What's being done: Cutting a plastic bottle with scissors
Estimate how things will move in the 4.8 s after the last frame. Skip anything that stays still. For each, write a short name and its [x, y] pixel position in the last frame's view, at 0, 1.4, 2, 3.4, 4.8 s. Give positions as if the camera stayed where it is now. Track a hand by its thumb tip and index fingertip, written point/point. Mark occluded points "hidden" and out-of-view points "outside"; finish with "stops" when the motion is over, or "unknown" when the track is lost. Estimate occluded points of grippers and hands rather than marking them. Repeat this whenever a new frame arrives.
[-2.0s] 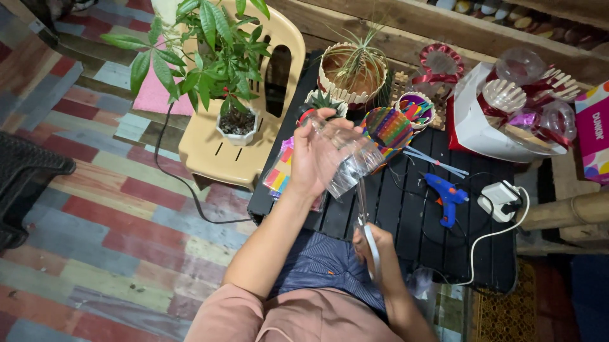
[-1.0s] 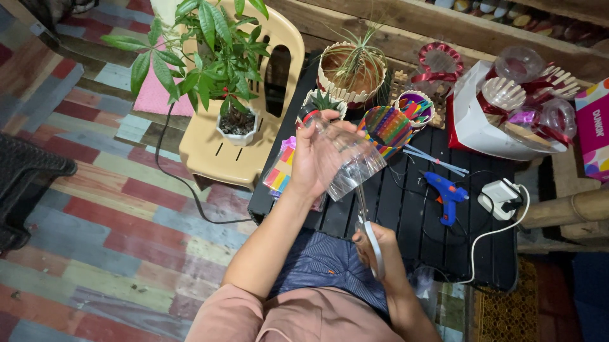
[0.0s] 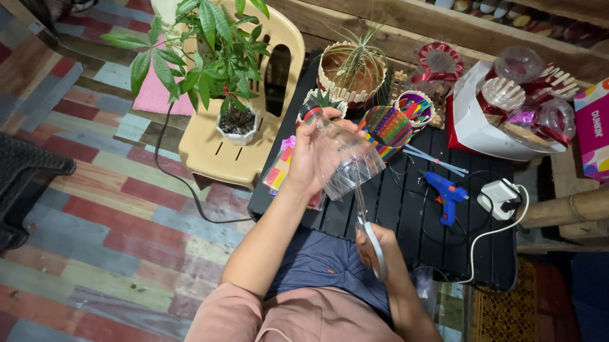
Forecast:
left hand: [316, 121]/[339, 116] [317, 120]/[338, 117] [309, 114]/[329, 106] [320, 122]/[338, 112] [321, 122]/[340, 114]

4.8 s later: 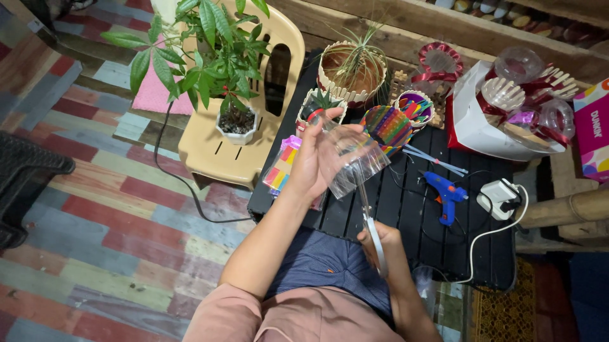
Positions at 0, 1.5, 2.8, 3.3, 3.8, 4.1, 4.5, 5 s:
left hand: [322, 122]/[341, 114] [319, 119]/[337, 109] [316, 115]/[335, 105] [311, 112]/[335, 102] [315, 113]/[338, 102] stops

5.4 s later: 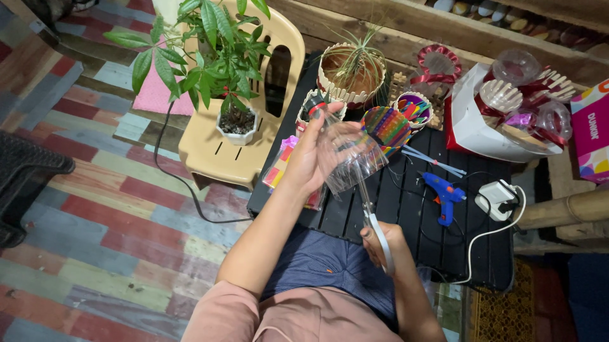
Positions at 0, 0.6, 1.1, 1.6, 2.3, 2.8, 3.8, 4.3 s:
clear plastic bottle top: [347, 151] [342, 147] [342, 155] [350, 164] [345, 167] [317, 142] [337, 149] [342, 151]
white-handled scissors: [370, 216] [362, 216] [397, 201] [396, 178] [387, 191] [356, 193] [362, 217] [365, 217]
left hand: [319, 113]/[342, 105] [310, 110]/[334, 102] [313, 115]/[336, 110] [324, 127]/[344, 129] [314, 130]/[337, 139] [289, 106]/[308, 111] [316, 111]/[330, 114] [319, 112]/[333, 116]
right hand: [363, 229]/[363, 246] [355, 239]/[357, 246] [371, 210]/[368, 207] [367, 177]/[363, 187] [360, 190]/[360, 192] [344, 211]/[348, 205] [360, 249]/[356, 241] [358, 230]/[356, 243]

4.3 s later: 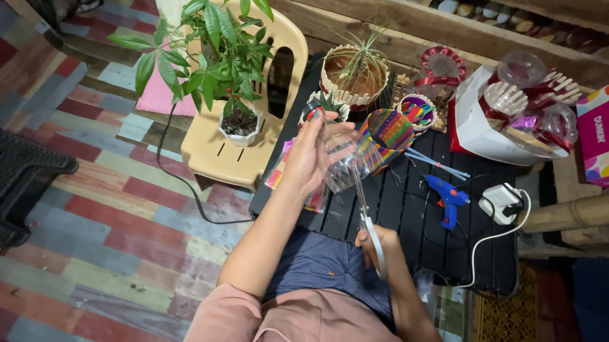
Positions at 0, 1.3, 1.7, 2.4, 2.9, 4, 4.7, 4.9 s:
clear plastic bottle top: [344, 153] [343, 153] [344, 153] [345, 154] [332, 149] [343, 175] stops
white-handled scissors: [366, 219] [367, 218] [367, 217] [368, 216] [365, 219] [397, 191] [399, 185] [396, 190]
left hand: [321, 114]/[335, 118] [320, 115]/[334, 118] [321, 115]/[336, 118] [324, 116]/[338, 121] [308, 110]/[325, 118] [323, 132]/[340, 143] stops
right hand: [359, 232]/[358, 245] [362, 233]/[358, 246] [361, 230]/[360, 246] [362, 233]/[363, 246] [361, 243]/[358, 241] [367, 195]/[363, 200] stops

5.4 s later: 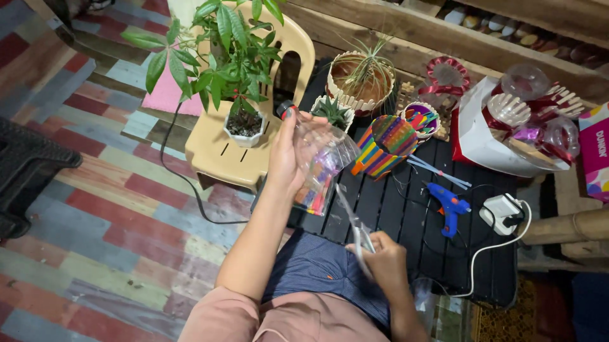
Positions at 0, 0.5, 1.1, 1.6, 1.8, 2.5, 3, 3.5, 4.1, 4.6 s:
clear plastic bottle top: [322, 145] [339, 154] [342, 157] [344, 157] [344, 157] [348, 158] [348, 158] [349, 162] [346, 171] [322, 153]
white-handled scissors: [356, 225] [364, 226] [368, 225] [368, 225] [368, 225] [372, 225] [372, 226] [395, 210] [395, 180] [353, 198]
left hand: [293, 112]/[309, 118] [314, 116]/[330, 124] [321, 117]/[335, 127] [321, 117]/[336, 128] [320, 117]/[336, 127] [325, 116]/[340, 127] [324, 115]/[339, 126] [325, 121]/[345, 133] [327, 126]/[347, 140] [297, 123]/[313, 128]
right hand: [348, 248]/[365, 247] [366, 244]/[351, 244] [364, 239]/[357, 246] [362, 242]/[360, 247] [363, 243]/[361, 247] [364, 242]/[366, 249] [364, 244]/[371, 252] [373, 229]/[373, 227] [370, 199]/[374, 216] [345, 211]/[350, 212]

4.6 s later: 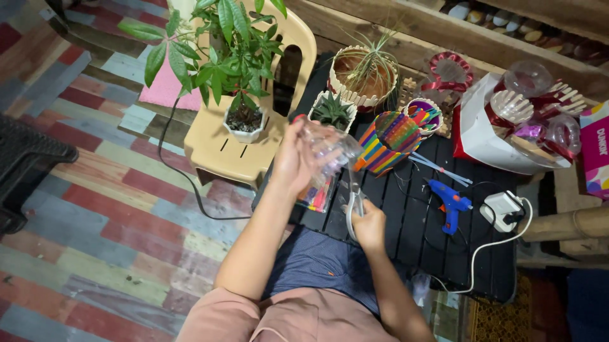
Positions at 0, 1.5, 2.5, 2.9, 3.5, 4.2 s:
clear plastic bottle top: [325, 150] [343, 149] [350, 154] [351, 154] [353, 155] [355, 159]
white-handled scissors: [355, 195] [363, 220] [366, 220] stops
left hand: [301, 119]/[317, 124] [321, 114]/[333, 112] [324, 117]/[338, 117] [326, 117]/[340, 117] [329, 117]/[344, 117] [331, 124]/[346, 120]
right hand: [347, 208]/[352, 209] [357, 236]/[355, 246] [359, 236]/[359, 248] stops

